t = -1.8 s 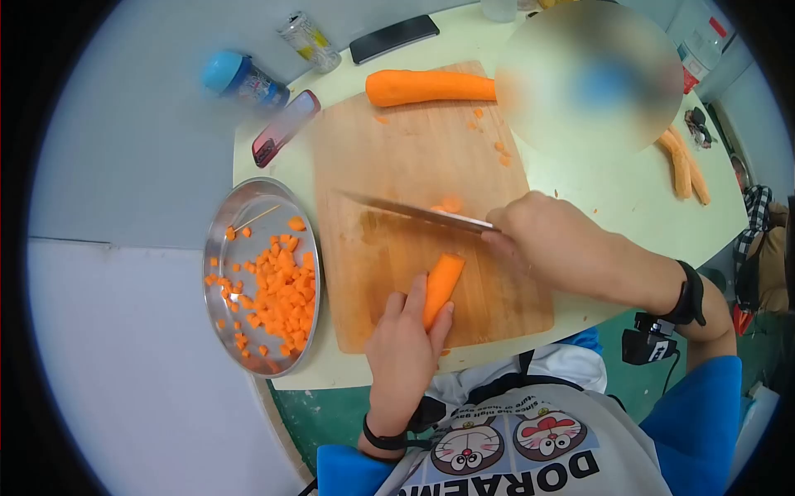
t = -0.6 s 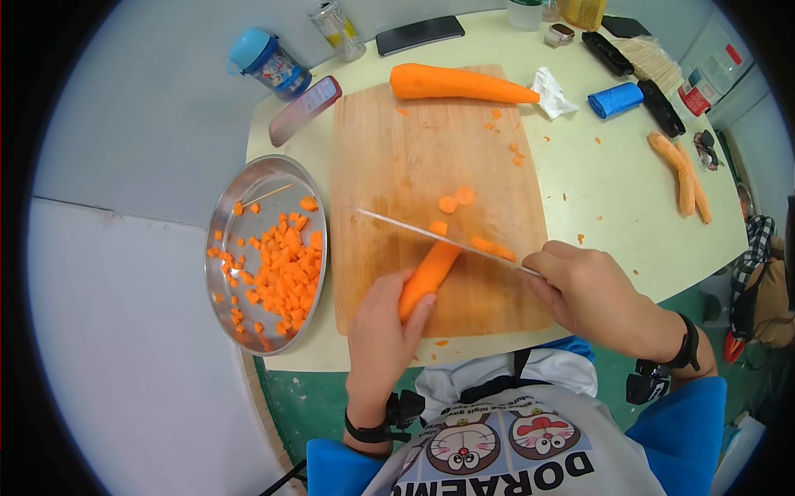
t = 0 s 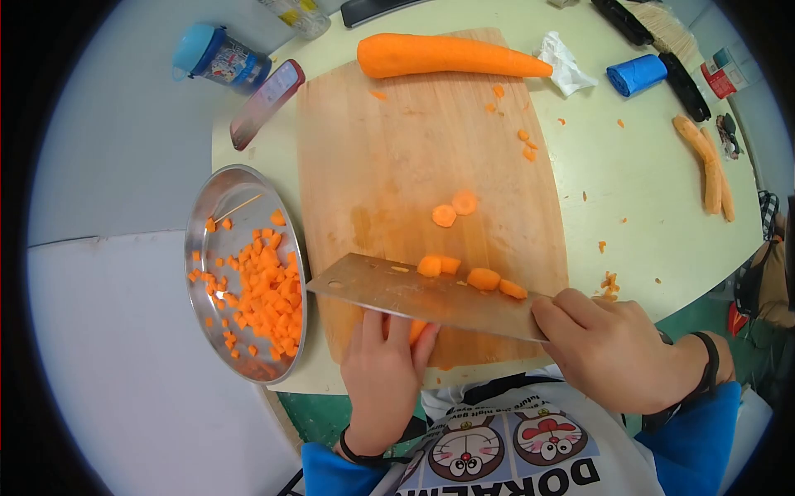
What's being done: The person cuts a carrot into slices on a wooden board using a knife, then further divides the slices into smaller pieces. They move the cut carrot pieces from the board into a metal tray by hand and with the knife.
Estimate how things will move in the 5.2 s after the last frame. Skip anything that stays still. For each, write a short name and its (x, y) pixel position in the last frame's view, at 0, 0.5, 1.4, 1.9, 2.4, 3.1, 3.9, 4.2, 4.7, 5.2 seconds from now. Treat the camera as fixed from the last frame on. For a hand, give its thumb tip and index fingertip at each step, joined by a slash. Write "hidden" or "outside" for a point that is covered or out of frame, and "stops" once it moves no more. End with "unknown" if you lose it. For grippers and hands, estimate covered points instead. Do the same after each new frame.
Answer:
steel cleaver: (429, 298) (418, 295) (405, 273) (393, 226) (393, 293) (380, 298) (383, 276) (374, 275) (376, 240) (431, 280)
peeled carrot section: (420, 327) (421, 321) (422, 311) (427, 299) (418, 321) (413, 332) (424, 307) (425, 308) (424, 312) (413, 330)
left hand: (426, 327)/(411, 303) (427, 337)/(413, 308) (432, 324)/(404, 286) (430, 324)/(403, 291) (435, 323)/(403, 296) (425, 329)/(410, 308) (431, 319)/(400, 287) (430, 318)/(402, 288) (435, 337)/(396, 294) (421, 351)/(386, 326)
right hand: (564, 347)/(553, 320) (556, 334)/(547, 304) (542, 328)/(528, 316) (525, 302)/(540, 292) (531, 366)/(525, 345) (517, 363)/(504, 345) (503, 333)/(502, 321) (486, 328)/(484, 314) (509, 309)/(526, 304) (554, 357)/(574, 354)

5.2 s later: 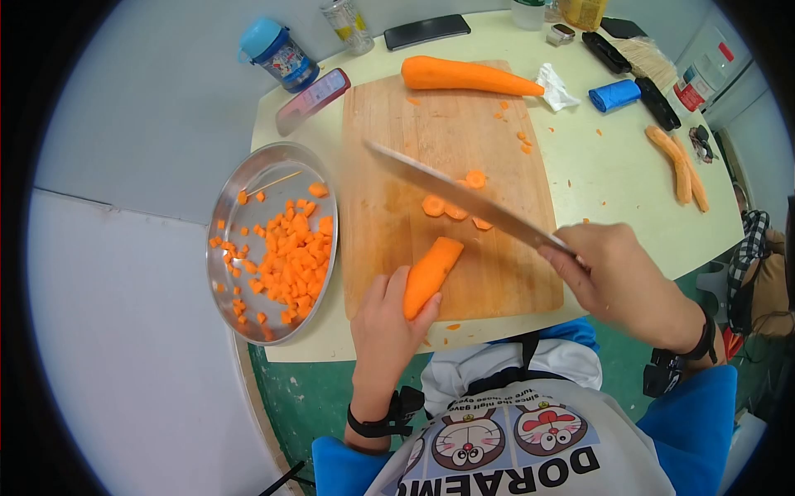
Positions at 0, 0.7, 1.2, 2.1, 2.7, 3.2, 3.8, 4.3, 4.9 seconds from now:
steel cleaver: (457, 196) (439, 257) (436, 245) (421, 234) (407, 252) (407, 251) (406, 235) (440, 154) (513, 168)
peeled carrot section: (430, 275) (423, 281) (422, 275) (423, 275) (412, 295) (415, 289) (423, 275) (426, 266) (431, 266)
left hand: (435, 297)/(407, 270) (438, 293)/(409, 258) (433, 291)/(406, 261) (437, 291)/(407, 264) (432, 296)/(415, 274) (434, 293)/(412, 267) (432, 291)/(406, 264) (439, 286)/(407, 264) (445, 285)/(398, 238)
right hand: (550, 257)/(566, 261) (552, 310)/(543, 292) (552, 292)/(540, 274) (513, 274)/(522, 268) (515, 302)/(517, 286) (523, 294)/(508, 277) (487, 272)/(494, 266) (521, 210)/(537, 220) (596, 222)/(603, 225)

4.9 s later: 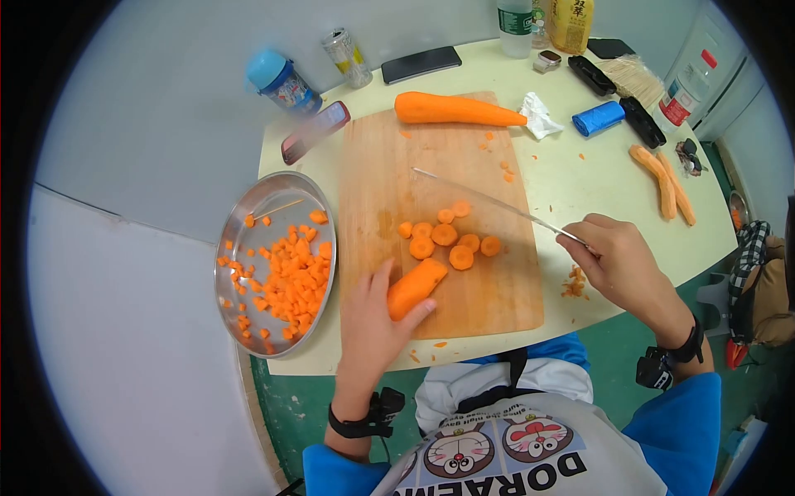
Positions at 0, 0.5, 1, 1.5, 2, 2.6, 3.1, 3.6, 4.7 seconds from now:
steel cleaver: (487, 198) (553, 185) (544, 211) (473, 247) (427, 289) (421, 293) (422, 293) (424, 295) (422, 273)
peeled carrot section: (416, 288) (416, 292) (416, 292) (418, 302) (417, 308) (413, 317) (411, 322) (410, 324) (419, 301)
small carrot chunk: (405, 229) (395, 213) (384, 197) stops
thick round carrot slice: (461, 257) (451, 228) (431, 199) stops
left hand: (429, 305)/(388, 262) (460, 254)/(436, 202) (424, 206)/(405, 187) (425, 318)/(401, 295) (430, 319)/(404, 292) (428, 319)/(409, 295) (427, 320)/(410, 298) (427, 322)/(410, 299) (428, 317)/(402, 289)
right hand: (565, 245)/(573, 247) (615, 249)/(613, 246) (608, 269)/(608, 268) (547, 300)/(542, 288) (531, 337)/(505, 307) (527, 336)/(506, 303) (526, 340)/(507, 304) (525, 339)/(514, 312) (481, 310)/(497, 303)

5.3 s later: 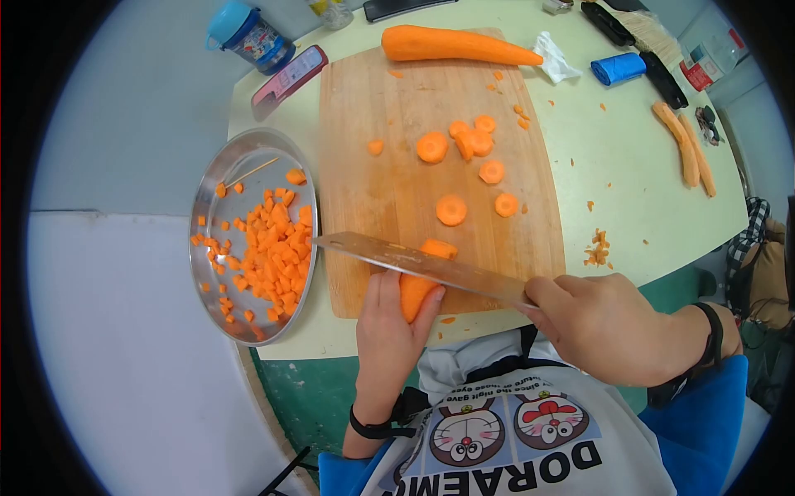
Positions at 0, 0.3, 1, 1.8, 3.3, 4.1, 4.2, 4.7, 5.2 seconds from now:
steel cleaver: (422, 265) (427, 269) (426, 268) (427, 260) (434, 203) (433, 272) (434, 271) stops
left hand: (439, 291)/(403, 262) (434, 292)/(407, 264) (439, 290)/(407, 267) (439, 292)/(405, 263) (433, 285)/(395, 262) (427, 292)/(400, 268) (426, 292)/(401, 268) (436, 288)/(395, 268) (434, 290)/(399, 278)
right hand: (545, 321)/(551, 304) (551, 327)/(551, 310) (555, 329)/(552, 313) (556, 318)/(547, 301) (530, 260)/(553, 263) (536, 317)/(552, 307) (536, 316)/(552, 306) (543, 311)/(554, 299) (547, 310)/(554, 299)

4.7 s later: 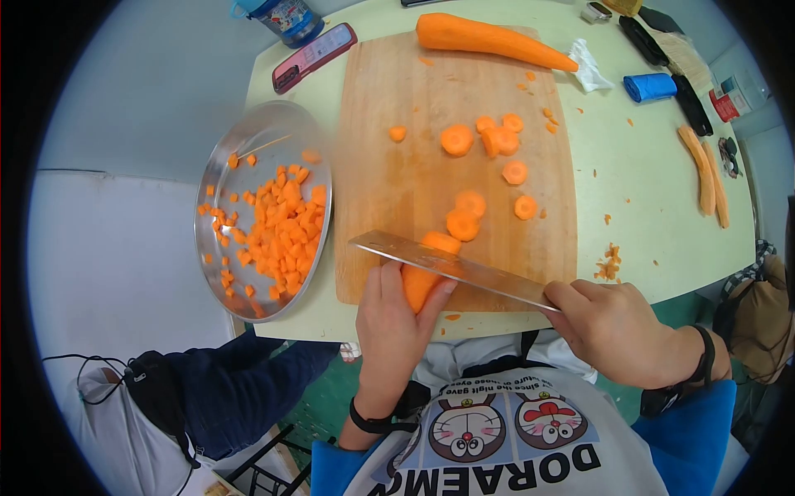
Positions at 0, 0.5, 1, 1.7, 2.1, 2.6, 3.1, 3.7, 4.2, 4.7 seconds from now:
steel cleaver: (450, 267) (453, 266) (445, 261) (438, 254) (437, 258) (412, 241) (453, 214) (442, 261) (439, 272) (436, 271)
left hand: (446, 283)/(407, 259) (443, 286)/(409, 270) (444, 283)/(407, 261) (443, 279)/(405, 266) (444, 284)/(409, 280) (446, 279)/(412, 271) (450, 287)/(408, 268) (448, 288)/(404, 262) (434, 286)/(408, 268) (417, 277)/(403, 255)
right hand: (552, 320)/(564, 310) (556, 320)/(564, 310) (554, 312)/(558, 301) (525, 303)/(548, 295) (519, 308)/(544, 302) (526, 297)/(514, 288) (531, 273)/(556, 280) (528, 311)/(558, 314) (533, 324)/(554, 319) (553, 330)/(549, 318)

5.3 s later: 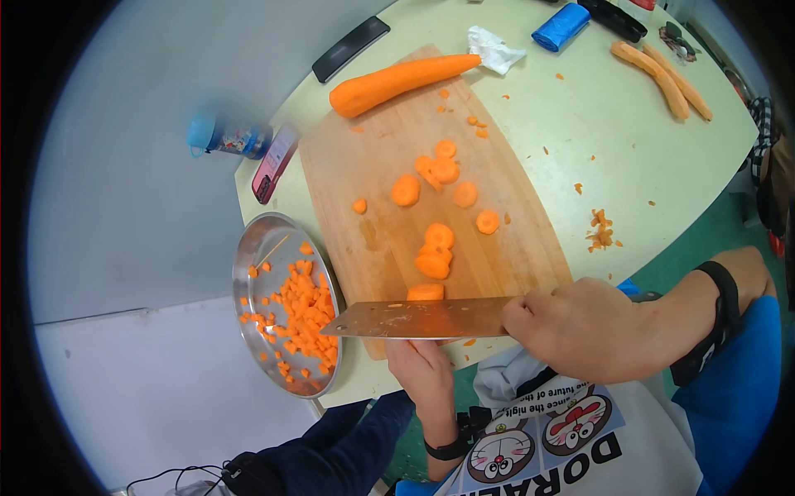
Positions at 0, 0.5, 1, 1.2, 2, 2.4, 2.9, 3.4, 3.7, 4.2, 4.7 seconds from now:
steel cleaver: (420, 319) (421, 314) (419, 318) (419, 318) (427, 319) (417, 314) (396, 295) (402, 261) (399, 263) (414, 316) (417, 282)
peeled carrot section: (425, 295) (424, 296) (424, 296) (425, 295) (428, 295) (426, 294) (424, 313) (421, 314) (416, 315) (411, 318) (414, 310)
left hand: (415, 325)/(415, 315) (415, 322)/(409, 308) (415, 323)/(409, 311) (417, 323)/(410, 312) (417, 327)/(415, 314) (421, 325)/(410, 310) (427, 321)/(403, 310) (437, 317)/(397, 306) (442, 323)/(394, 310) (428, 323)/(394, 310) (418, 320)/(391, 312)
right hand: (538, 339)/(528, 322) (545, 336)/(535, 319) (543, 336)/(539, 321) (546, 336)/(539, 323) (544, 337)/(537, 324) (534, 330)/(524, 316) (492, 310)/(500, 302) (490, 287)/(529, 283) (492, 292)/(528, 290) (509, 335)/(535, 325) (510, 314)/(540, 304)

